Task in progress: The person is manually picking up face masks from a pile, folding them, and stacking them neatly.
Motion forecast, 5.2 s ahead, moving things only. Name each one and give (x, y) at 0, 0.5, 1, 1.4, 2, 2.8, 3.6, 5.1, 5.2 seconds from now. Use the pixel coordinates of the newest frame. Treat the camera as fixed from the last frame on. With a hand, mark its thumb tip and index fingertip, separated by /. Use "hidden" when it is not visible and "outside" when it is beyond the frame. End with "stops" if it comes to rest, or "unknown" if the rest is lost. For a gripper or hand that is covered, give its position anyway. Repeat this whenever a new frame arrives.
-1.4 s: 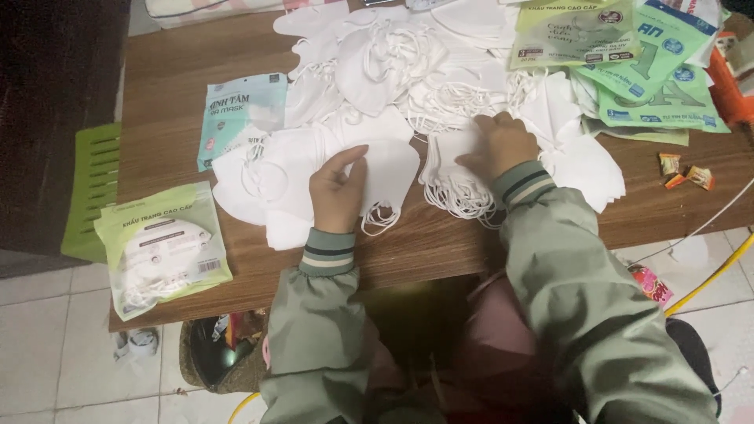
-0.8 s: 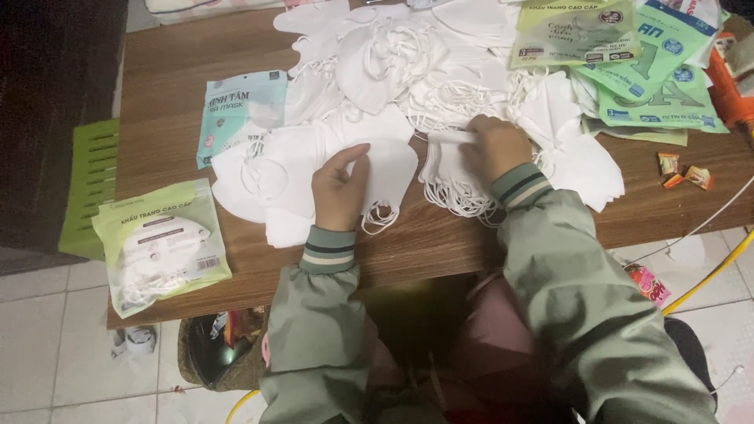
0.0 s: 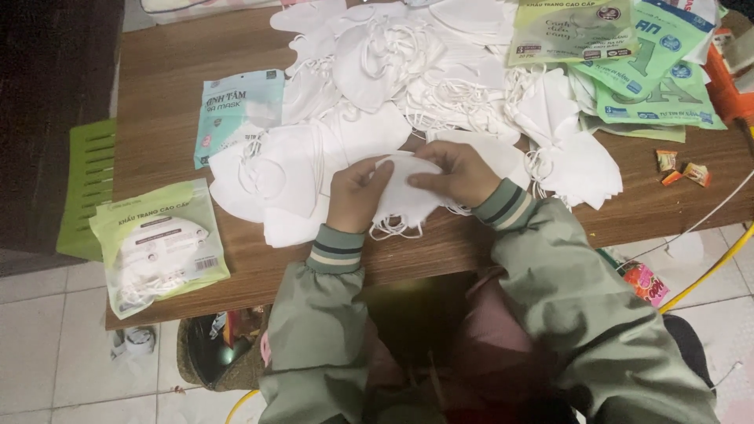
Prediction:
small stack of white masks: (394, 191) (392, 184) (392, 184) (387, 183) (393, 189) (388, 183) (390, 178) stops
white face mask: (409, 186) (397, 180) (395, 180) (390, 178) hidden hidden hidden hidden hidden
white face mask: hidden (457, 156) (455, 154) (456, 151) (422, 189) (398, 176) (404, 167) (397, 167) (397, 167)
left hand: (388, 165)/(390, 160) (379, 162)/(382, 157) (376, 164)/(379, 158) (366, 159)/(370, 155) (378, 158)/(386, 159) (352, 154)/(369, 161) (348, 150)/(367, 157) (372, 156)/(374, 155) (371, 156)/(373, 155)
right hand: (412, 183)/(412, 165) (464, 160)/(477, 126) (475, 142)/(475, 126) (473, 122)/(472, 117) (428, 158)/(423, 152) (429, 173)/(428, 152) (454, 154)/(448, 148) (460, 159)/(470, 129) (459, 167)/(472, 130)

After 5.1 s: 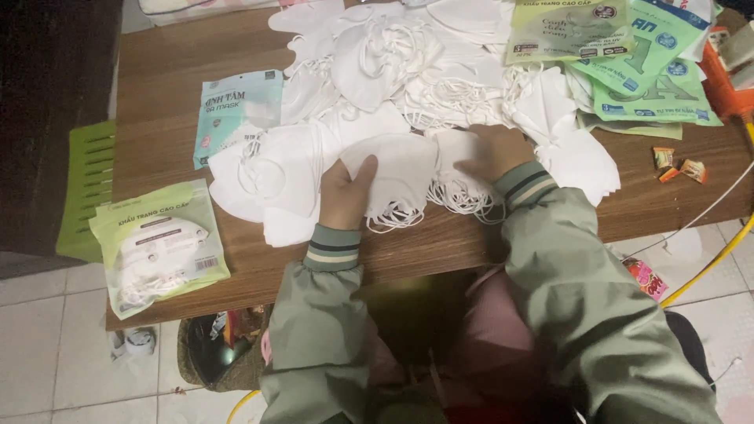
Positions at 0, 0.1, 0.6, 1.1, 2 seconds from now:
right hand: (459, 160)/(469, 129) (458, 167)/(471, 130) (471, 145)/(474, 127) (465, 160)/(474, 137) (479, 136)/(478, 127)

